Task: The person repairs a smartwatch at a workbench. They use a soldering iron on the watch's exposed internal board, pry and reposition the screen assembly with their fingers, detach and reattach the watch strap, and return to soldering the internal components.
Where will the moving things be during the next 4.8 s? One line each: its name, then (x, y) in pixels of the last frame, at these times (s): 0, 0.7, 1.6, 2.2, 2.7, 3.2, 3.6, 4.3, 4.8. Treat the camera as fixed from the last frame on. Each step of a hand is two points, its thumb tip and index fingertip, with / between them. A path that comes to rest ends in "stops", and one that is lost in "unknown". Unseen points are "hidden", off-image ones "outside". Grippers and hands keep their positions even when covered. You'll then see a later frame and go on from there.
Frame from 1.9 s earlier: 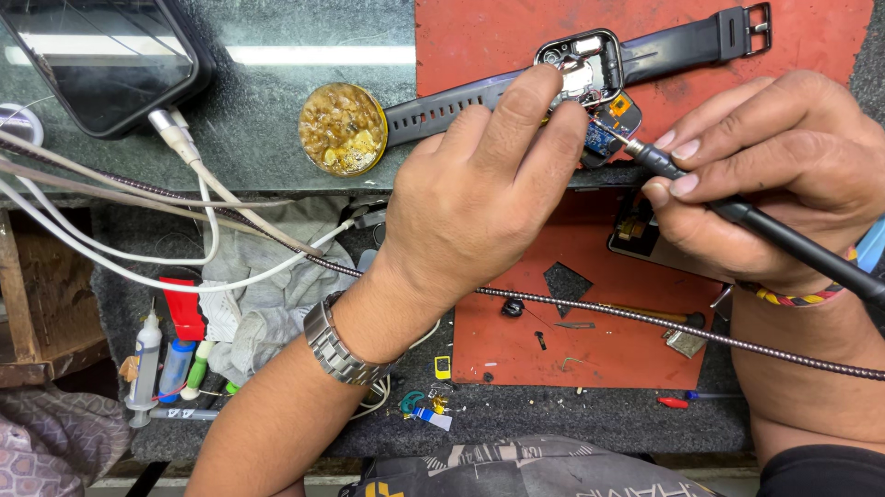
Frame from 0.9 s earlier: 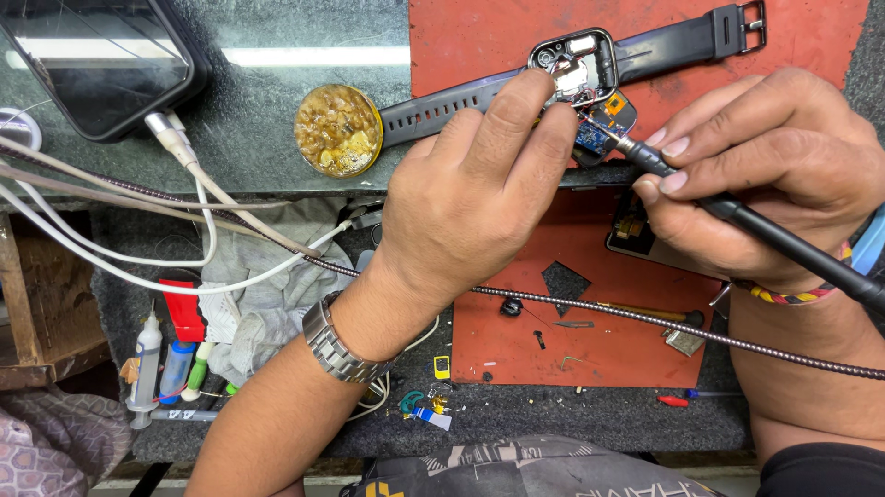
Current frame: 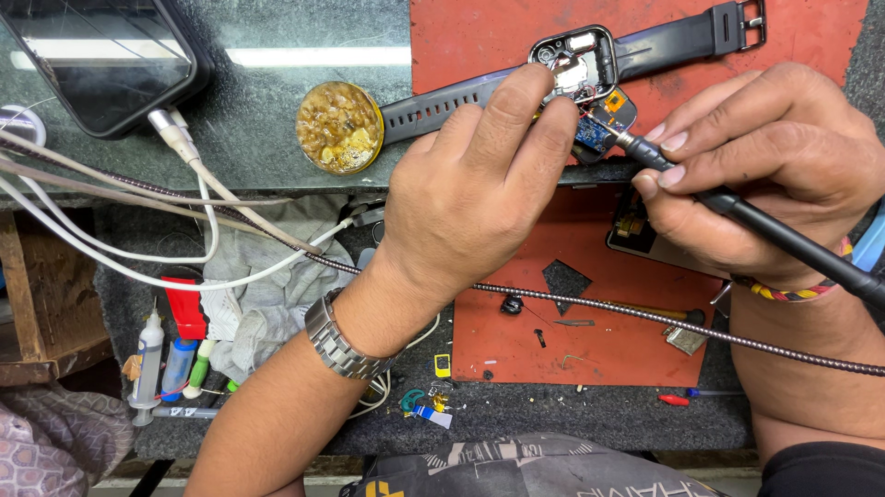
black soldering iron: (737, 208) (739, 210) (737, 210) (739, 209) (747, 205) (759, 209) (724, 189) (693, 187) (714, 186)
left hand: (542, 139)/(552, 104) (541, 143)/(552, 104) (543, 140)/(553, 102) (543, 141)/(553, 103) (534, 143)/(554, 103) (549, 151)/(565, 113) (558, 152)/(567, 115) stops
right hand: (646, 183)/(677, 170) (649, 184)/(683, 171) (646, 186)/(677, 174) (649, 187)/(680, 175) (658, 177)/(697, 168) (674, 186)/(719, 136) (627, 191)/(672, 129) (602, 155)/(641, 141) (622, 141)/(666, 125)

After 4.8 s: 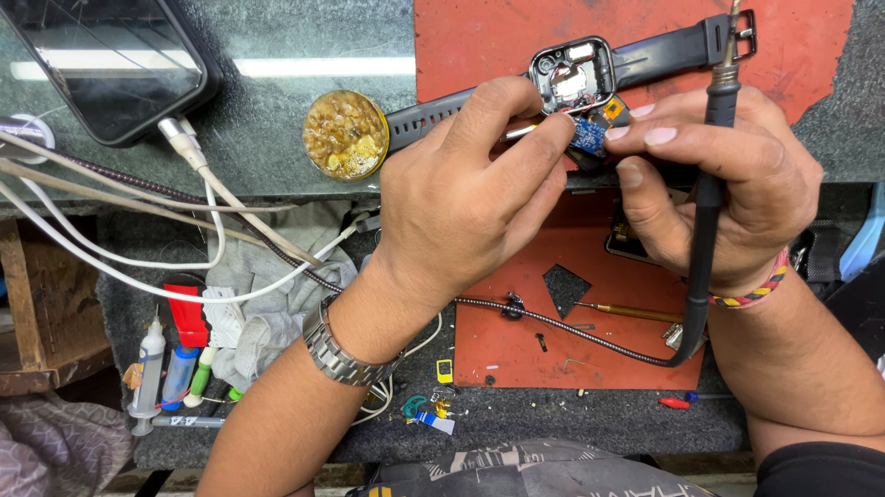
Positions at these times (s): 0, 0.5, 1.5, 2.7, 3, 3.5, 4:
black soldering iron: (709, 191) (722, 190) (668, 252) (665, 250) (655, 256) (647, 260) (647, 261)
right hand: (618, 148)/(661, 132) (628, 171)/(669, 131) (608, 213)/(649, 211) (609, 197)/(650, 200) (594, 210)/(632, 211) (581, 221)/(611, 215) (580, 225)/(612, 216)

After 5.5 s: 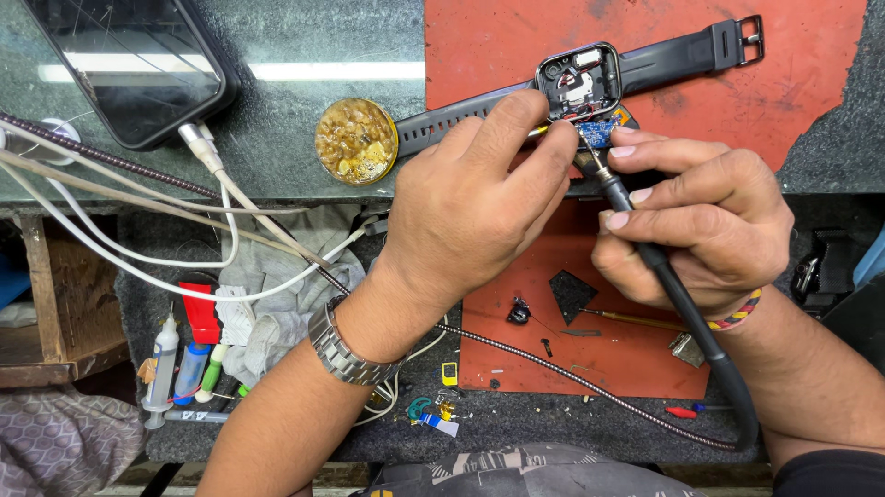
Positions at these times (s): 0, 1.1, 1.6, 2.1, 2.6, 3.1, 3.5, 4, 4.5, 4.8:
black soldering iron: (660, 265) (808, 184) (659, 259) outside hidden hidden hidden hidden hidden hidden
left hand: (561, 165)/(567, 127) (541, 137)/(568, 92) (614, 335)/(688, 330) (294, 371)/(268, 372) outside outside outside outside outside (486, 160)/(499, 116)
right hand: (589, 225)/(618, 217) (755, 125)/(808, 112) (607, 206)/(624, 208) (631, 196)/(666, 174) (746, 240)/(786, 218) (802, 267)/(835, 257) (788, 250)/(821, 241) (732, 242)/(752, 236) (647, 177)/(693, 123) (594, 162)/(638, 93)

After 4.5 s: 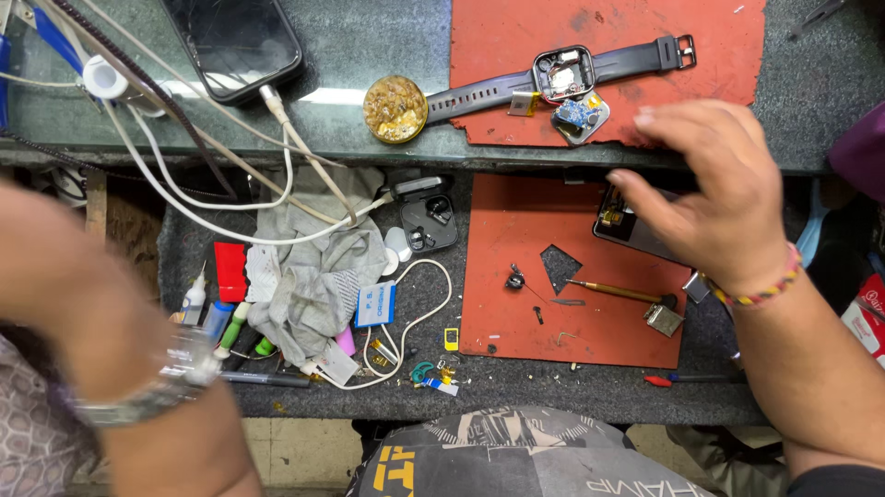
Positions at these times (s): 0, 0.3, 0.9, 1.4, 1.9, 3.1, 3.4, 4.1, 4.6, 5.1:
smartwatch body with dark strap: (563, 73) (563, 73) (565, 73) (564, 72) (564, 73) (562, 81) (562, 77) (561, 76) (545, 80) (546, 83)
black smartwatch screen: (582, 119) (582, 119) (567, 124) (563, 127) (561, 127) (581, 48) (565, 25) (549, 25) (535, 5) (543, 10)
small blue circuit board: (573, 115) (573, 115) (566, 114) (563, 105) (564, 96) (562, 80) (562, 60) (558, 60) (535, 66) (539, 71)
left hand: (102, 70)/(47, 31) (488, 149)/(500, 108) (536, 117)/(555, 88) (542, 100)/(540, 81) (540, 108)/(539, 86) (534, 85)/(548, 54) (536, 76)/(535, 18) (529, 49)/(517, 39) (514, 32)/(489, 25) (525, 40)/(502, 14)
right hand: (618, 172)/(649, 122) (575, 161)/(607, 99) (576, 166)/(596, 100) (581, 152)/(595, 105) (581, 110)/(594, 93) (608, 52)/(610, 32) (590, 14)/outside (594, 45)/(620, 25) (553, 90)/(554, 69) (560, 79)/(562, 68)

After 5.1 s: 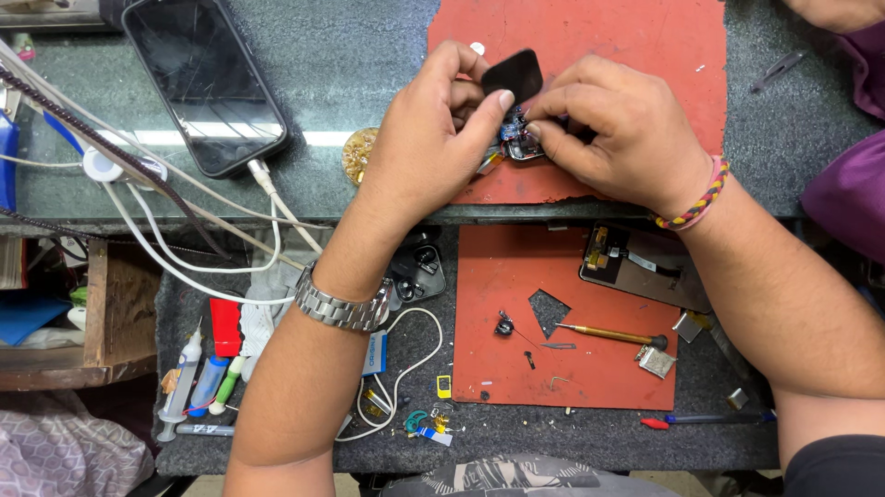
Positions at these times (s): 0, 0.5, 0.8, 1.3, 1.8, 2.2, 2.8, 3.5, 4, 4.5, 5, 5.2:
black smartwatch screen: (513, 76) (517, 97) (519, 96) (526, 93) stops
left hand: (503, 95)/(481, 71) (498, 131)/(518, 82) (497, 131)/(512, 74) (505, 131)/(520, 74) (508, 135)/(520, 72) (507, 136)/(517, 77) (513, 133)/(520, 69) (513, 130)/(522, 65) (515, 130)/(523, 62) (516, 133)/(524, 67) stops
right hand: (540, 128)/(541, 117) (539, 142)/(531, 126) (541, 142)/(532, 128) (555, 136)/(543, 119) (546, 140)/(539, 125) (562, 139)/(539, 130) (549, 142)/(540, 126) (550, 134)/(540, 119) (554, 133)/(538, 118) (561, 140)/(535, 127) (570, 144)/(532, 128) (573, 148)/(532, 132)

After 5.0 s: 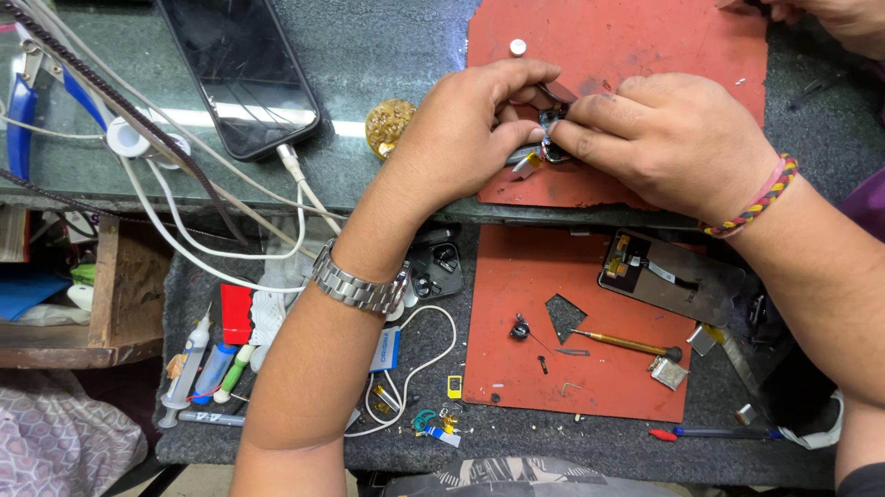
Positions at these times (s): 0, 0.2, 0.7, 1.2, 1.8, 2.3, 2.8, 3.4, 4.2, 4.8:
black smartwatch screen: (556, 94) (556, 95) (558, 93) (546, 93) (540, 77) (550, 89) (538, 99) (542, 105) (553, 120) (559, 134)
left hand: (536, 130)/(551, 68) (535, 133)/(550, 72) (537, 128)/(551, 70) (519, 124)/(538, 71) (515, 111)/(534, 59) (525, 134)/(541, 69) (526, 138)/(540, 79) (537, 142)/(538, 101) (533, 152)/(541, 92) (533, 167)/(549, 76)
right hand: (596, 149)/(559, 130) (599, 153)/(559, 135) (595, 167)/(558, 133) (580, 159)/(558, 138) (574, 149)/(576, 123) (568, 149)/(575, 122) (567, 159)/(599, 125) (563, 153)/(616, 124) (561, 163)/(599, 91) (568, 169)/(585, 85)

